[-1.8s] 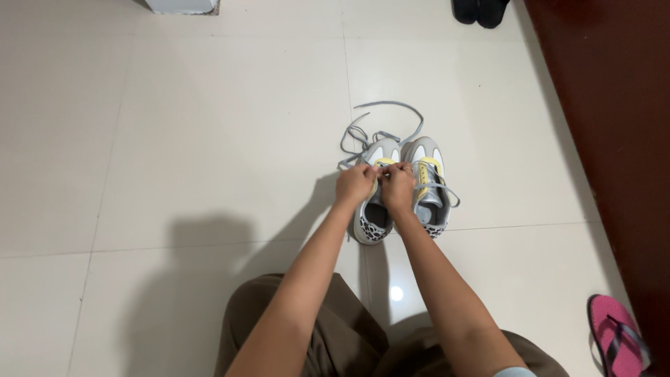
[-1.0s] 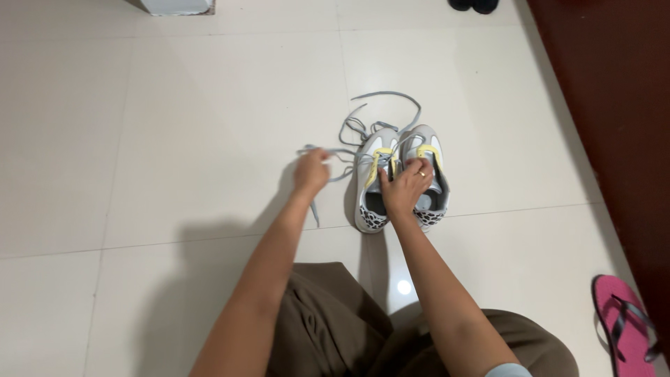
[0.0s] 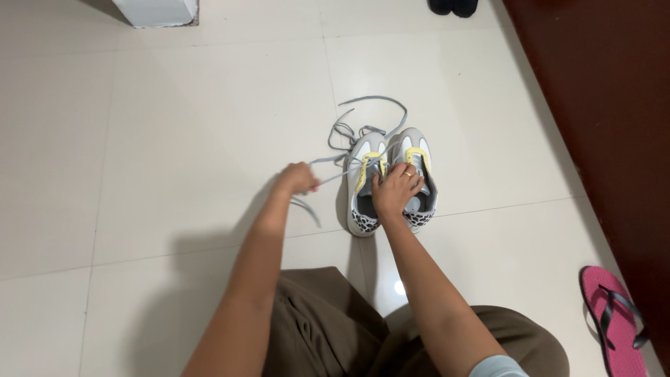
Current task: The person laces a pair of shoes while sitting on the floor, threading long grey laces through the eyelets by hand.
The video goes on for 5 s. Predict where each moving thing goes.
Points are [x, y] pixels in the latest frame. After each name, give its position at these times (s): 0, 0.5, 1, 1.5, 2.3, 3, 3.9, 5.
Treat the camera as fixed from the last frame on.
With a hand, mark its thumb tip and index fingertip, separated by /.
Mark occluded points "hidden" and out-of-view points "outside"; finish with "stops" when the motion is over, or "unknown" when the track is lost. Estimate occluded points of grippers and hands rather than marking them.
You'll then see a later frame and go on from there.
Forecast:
grey shoelace: [331, 177] [353, 160] [333, 177] [327, 197] [347, 158] [335, 168] [340, 161] [310, 174]
left hand: [316, 185]/[310, 188] [353, 158]/[348, 162] [320, 189]/[314, 187] [354, 161]/[349, 171] [352, 165]/[348, 170] [338, 131]/[342, 122] [281, 95]/[282, 112] [374, 157]/[372, 154]
right hand: [374, 175]/[393, 169] [374, 171]/[388, 171] [381, 173]/[397, 169] [378, 174]/[390, 174] [379, 176]/[378, 163] [374, 152]/[369, 140] [376, 124]/[373, 133] [381, 165]/[381, 161]

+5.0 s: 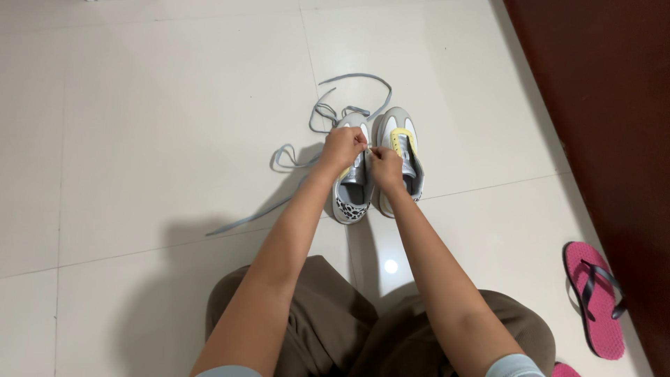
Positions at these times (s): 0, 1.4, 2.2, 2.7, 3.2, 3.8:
grey shoelace: [298, 164] [303, 169] [369, 149] [368, 162] [368, 150] [361, 147]
left hand: [365, 146]/[363, 143] [356, 157]/[356, 150] [350, 132]/[356, 125] [360, 156]/[348, 107] [360, 152]/[351, 131] [358, 157]/[332, 116]
right hand: [372, 154]/[372, 150] [373, 151]/[378, 150] [436, 130]/[427, 142] [378, 151]/[383, 158] [427, 176]/[435, 178] [374, 152]/[381, 152]

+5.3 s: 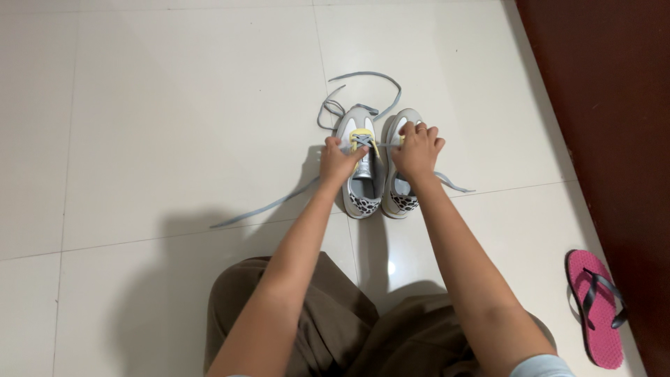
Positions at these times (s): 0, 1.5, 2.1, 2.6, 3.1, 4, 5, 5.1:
grey shoelace: [366, 142] [348, 152] [322, 142] [309, 120] [367, 140] [324, 152] [401, 148] [397, 148]
grey and white sneaker with yellow trim and spotted heel: [360, 164] [376, 171] [376, 171] [376, 171] [376, 171] [358, 164] stops
left hand: [365, 151]/[337, 142] [346, 139]/[349, 149] [298, 128]/[304, 142] [201, 18]/[206, 38] [345, 102]/[347, 89] [370, 148]/[368, 149] [365, 154]/[367, 148] [363, 154]/[366, 145]
right hand: [401, 147]/[406, 138] [353, 140]/[346, 150] [330, 148]/[329, 155] [336, 145]/[335, 151] [379, 151]/[383, 147] [380, 152]/[380, 152] [500, 123]/[500, 123] [443, 136]/[438, 128]

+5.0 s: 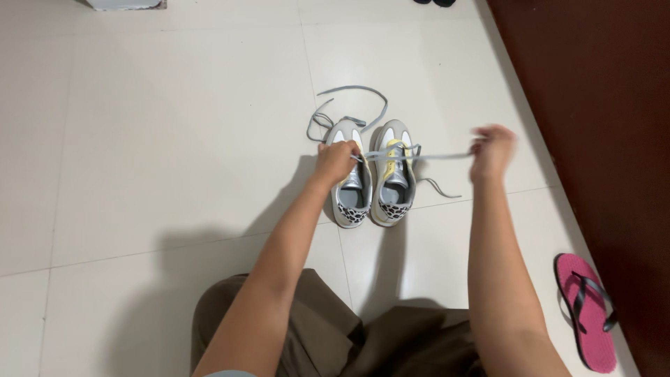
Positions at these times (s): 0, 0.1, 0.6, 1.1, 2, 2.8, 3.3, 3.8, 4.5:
grey shoelace: [393, 156] [388, 156] [371, 150] [378, 152] [374, 148] [378, 160] [384, 132] [396, 157] [397, 166]
left hand: [357, 163]/[358, 157] [354, 163]/[357, 153] [354, 166]/[314, 131] [352, 167]/[324, 141] [342, 166]/[336, 150] [350, 168]/[341, 161] [349, 170]/[338, 165] [349, 165]/[337, 158] [346, 154]/[343, 152]
right hand: [488, 129]/[488, 130] [433, 143]/[428, 135] [380, 152]/[392, 153] [416, 158]/[421, 151] [371, 156]/[384, 159] [378, 132]/[378, 142] [498, 14]/[498, 34] [476, 33]/[451, 57] [352, 157]/[356, 156]

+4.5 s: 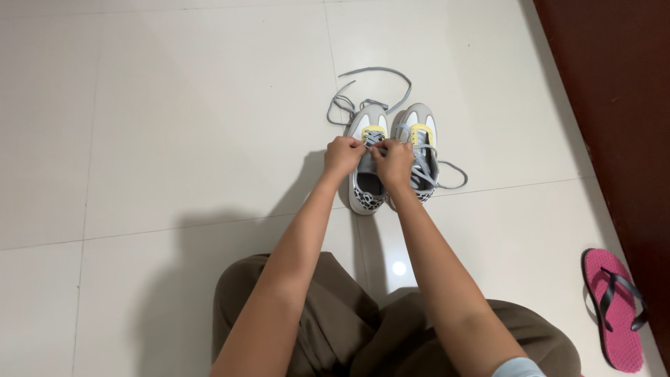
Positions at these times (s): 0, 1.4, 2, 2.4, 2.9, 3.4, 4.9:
grey shoelace: [417, 159] [412, 162] [362, 149] [355, 145] [379, 145] [375, 138] [380, 137]
left hand: [364, 145]/[361, 144] [372, 153]/[363, 157] [330, 148]/[330, 158] [299, 158]/[295, 154] [347, 147]/[346, 149] [336, 148]/[337, 147] [367, 136]/[366, 135]
right hand: [370, 149]/[375, 148] [373, 155]/[376, 147] [375, 159]/[396, 126] [377, 155]/[417, 128] [376, 160]/[418, 136] [379, 159]/[398, 135] [378, 155]/[406, 131]

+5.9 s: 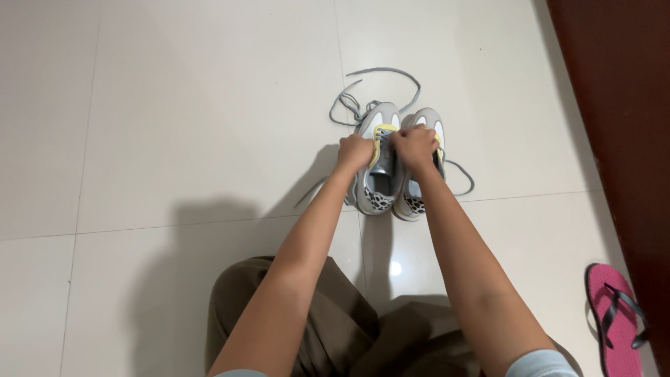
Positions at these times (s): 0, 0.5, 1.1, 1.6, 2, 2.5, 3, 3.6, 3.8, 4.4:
left hand: [370, 137]/[362, 140] [374, 140]/[368, 145] [372, 141]/[366, 146] [360, 137]/[361, 145] [314, 124]/[323, 132] [231, 156]/[232, 152] [315, 125]/[314, 131] [368, 142]/[364, 139] [366, 144]/[365, 143] [369, 146]/[367, 144]
right hand: [393, 137]/[396, 135] [387, 140]/[397, 140] [396, 141]/[403, 144] [417, 131]/[420, 143] [503, 68]/[499, 79] outside/[656, 91] [513, 84]/[501, 93] [384, 145]/[386, 139] stops

